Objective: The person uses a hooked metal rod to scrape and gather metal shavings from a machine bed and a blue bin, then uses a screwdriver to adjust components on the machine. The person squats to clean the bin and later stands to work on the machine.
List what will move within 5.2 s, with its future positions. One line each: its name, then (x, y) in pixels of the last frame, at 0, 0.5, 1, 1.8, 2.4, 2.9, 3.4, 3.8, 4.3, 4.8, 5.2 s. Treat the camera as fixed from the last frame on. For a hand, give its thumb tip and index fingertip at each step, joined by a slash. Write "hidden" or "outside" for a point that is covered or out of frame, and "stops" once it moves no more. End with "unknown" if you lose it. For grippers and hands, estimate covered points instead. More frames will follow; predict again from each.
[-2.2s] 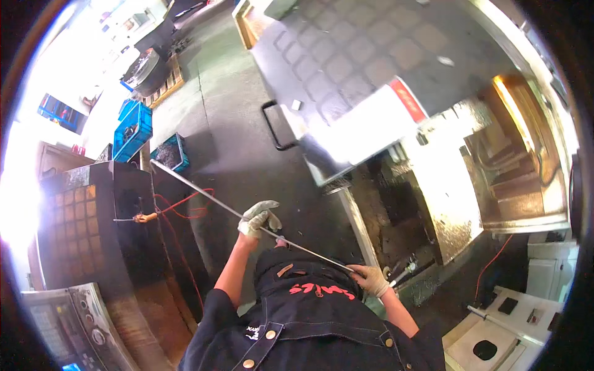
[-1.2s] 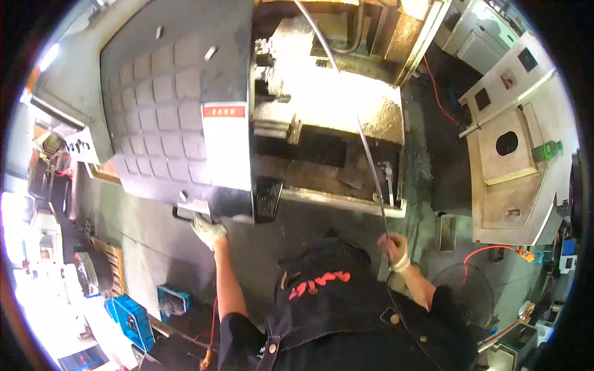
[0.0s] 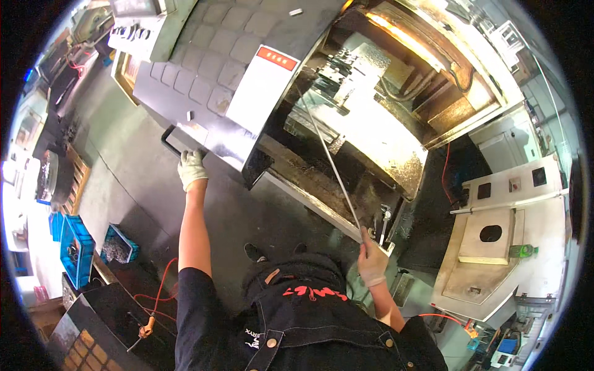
long hooked metal rod: (332, 165) (323, 176) (335, 164) (345, 201) (283, 239) (145, 217) (78, 249) (93, 259) (62, 282) (104, 293) (114, 277)
dark sliding machine door with rusty grid window: (88, 343) (88, 343) (88, 343) (88, 343) (88, 343) (88, 343) (74, 353) (78, 361) outside outside outside
left hand: (198, 164)/(197, 154) (191, 156)/(191, 150) (194, 156)/(193, 150) (188, 152)/(188, 148) (187, 150)/(179, 137) (133, 272)/(124, 269) (103, 291)/(103, 296) (116, 280)/(119, 288) (126, 303)/(127, 308) (149, 322)/(151, 325) (132, 309)/(135, 315)
right hand: (363, 245)/(364, 229) (368, 254)/(366, 234) (369, 252)/(368, 232) (361, 307)/(358, 304) (366, 309)/(366, 304) (220, 235)/(220, 232) (116, 220)/(116, 222) (97, 198)/(103, 202) (60, 218)/(68, 220) (64, 216)/(73, 214) (76, 220)/(86, 219)

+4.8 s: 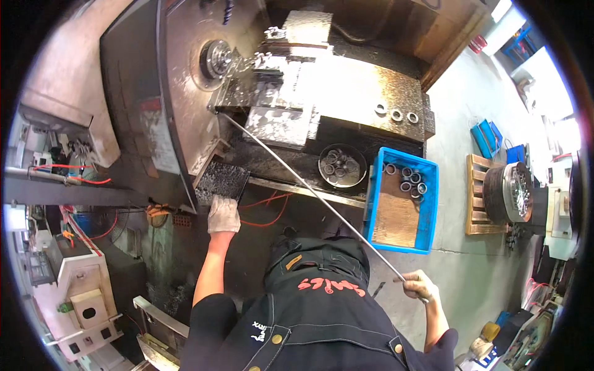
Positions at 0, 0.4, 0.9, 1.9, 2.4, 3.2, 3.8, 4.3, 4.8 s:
long hooked metal rod: (317, 196) (308, 229) (311, 214) (311, 204) (277, 187) (310, 168) (439, 163) (434, 94) (397, 46)
dark sliding machine door with rusty grid window: (139, 121) (125, 112) (125, 112) (125, 112) (125, 112) (125, 112) (125, 112) (125, 112) hidden
left hand: (235, 209)/(232, 206) (258, 213)/(254, 206) (312, 193)/(291, 181) (323, 209)/(307, 193) (305, 221)/(289, 202) (341, 239)/(341, 222) (400, 222)/(400, 214) (315, 237)/(309, 233) (347, 273)/(343, 272)
right hand: (406, 285)/(396, 282) (367, 300)/(357, 298) (322, 237)/(313, 233) (323, 252)/(324, 238) (324, 267)/(325, 253) (348, 282)/(350, 272) (449, 255)/(452, 244) (455, 143)/(450, 142) (412, 67)/(408, 66)

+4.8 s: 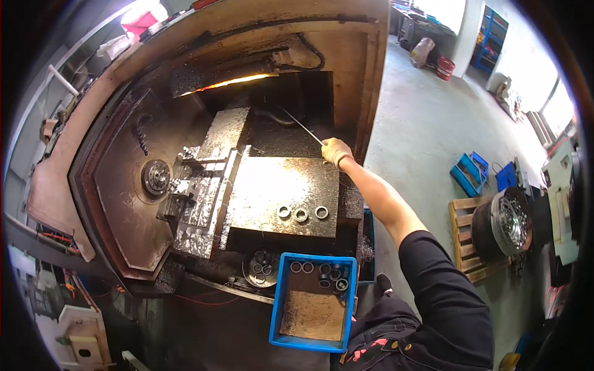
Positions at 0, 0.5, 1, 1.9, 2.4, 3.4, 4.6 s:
long hooked metal rod: (304, 128) (334, 128) (350, 141) (364, 149) (323, 123) (357, 137) (315, 137)
left hand: (296, 355)/(294, 354) (342, 332)/(339, 331) (366, 333)/(362, 333) (357, 322)/(355, 320) (366, 339)/(364, 340) (361, 331)/(359, 332) (362, 340)/(360, 343)
right hand: (324, 148)/(323, 147) (363, 152)/(363, 152) (374, 166)/(370, 168) (415, 192)/(409, 193) (341, 139)/(339, 140) (407, 160)/(403, 159) (350, 156)/(347, 152)

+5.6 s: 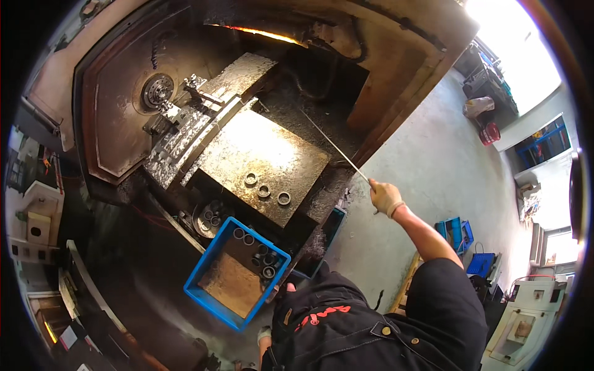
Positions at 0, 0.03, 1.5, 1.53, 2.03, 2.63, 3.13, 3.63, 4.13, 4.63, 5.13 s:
long hooked metal rod: (336, 147) (336, 149) (380, 179) (385, 184) (393, 240) (375, 262) (343, 226) (288, 234) (281, 272) (282, 268) (280, 285)
tangled clump of metal shavings: hidden hidden (322, 130) (325, 134) (363, 158) (347, 162) (340, 146) (340, 146) (310, 135) (312, 126) (339, 197)
left hand: (272, 324)/(272, 325) (272, 324)/(272, 325) (281, 328)/(276, 326) (282, 327)/(276, 324) (314, 274)/(313, 271) (370, 231)/(370, 233) (336, 198)/(335, 196) (282, 227)/(287, 225) (309, 263)/(311, 260) (312, 260)/(316, 257) (314, 281)/(317, 277)
right hand: (373, 188)/(373, 184) (373, 192)/(373, 190) (424, 224)/(418, 214) (428, 230)/(424, 221) (430, 310)/(429, 299) (408, 339)/(408, 329) (394, 299)/(393, 292) (318, 150)/(322, 134) (302, 134)/(313, 132) (304, 126)/(303, 131) (339, 219)/(339, 213)

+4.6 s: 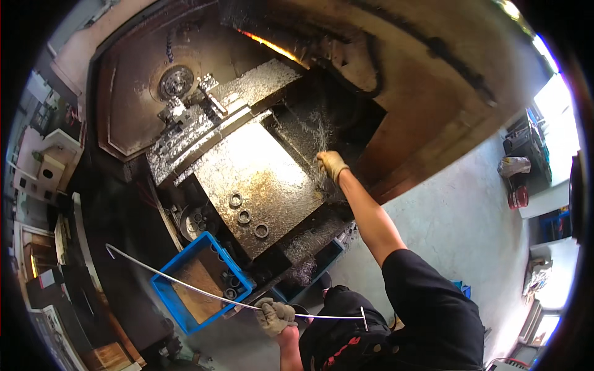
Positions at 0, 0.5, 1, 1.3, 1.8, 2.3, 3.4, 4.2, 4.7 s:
long hooked metal rod: (232, 301) (226, 315) (207, 340) (208, 342) (220, 326) (219, 345) (242, 353) (224, 334) (220, 337)
tangled clump of metal shavings: (320, 158) (320, 248) (373, 317) (368, 314) (299, 285) hidden hidden hidden hidden
small tuft of metal shavings: hidden hidden hidden hidden hidden hidden (326, 152) (281, 301) (299, 278)
left hand: (265, 305)/(271, 302) (260, 324)/(265, 322) (236, 346)/(242, 343) (242, 350)/(248, 345) (263, 342)/(268, 337) (254, 342)/(256, 339) (278, 341)/(280, 341) (259, 335)/(263, 332) (257, 338)/(261, 335)
right hand: (314, 154)/(313, 159) (317, 268)/(321, 261) (392, 298)/(384, 297) (366, 292)/(363, 292) (324, 276)/(326, 270) (322, 141)/(339, 135) (326, 154)/(329, 149) (282, 307)/(277, 295) (302, 293)/(293, 280)

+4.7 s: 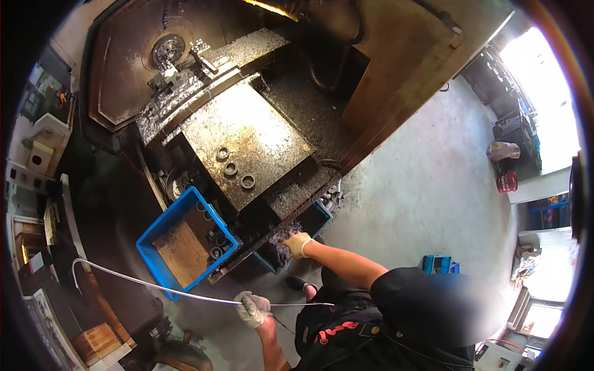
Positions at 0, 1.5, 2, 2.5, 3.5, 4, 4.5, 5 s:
long hooked metal rod: (204, 298) (231, 317) (206, 266) (201, 274) (178, 329) (195, 344) (223, 306) (321, 267)
wispy bunch of metal shavings: hidden hidden hidden hidden (387, 219) (289, 234) (289, 234) hidden
left hand: (243, 297)/(248, 294) (263, 300)/(270, 298) (273, 285)/(272, 273) (273, 289)/(273, 284) (217, 324)/(220, 320) (224, 339)/(228, 336) (280, 316)/(283, 311) (354, 292)/(354, 291)
right hand: (290, 255)/(280, 242) (320, 96)/(325, 90) (315, 90)/(315, 91) (284, 81)/(284, 82) (385, 227)/(383, 219) (302, 229)/(311, 219) (307, 287)/(300, 274) (371, 334)/(371, 331)

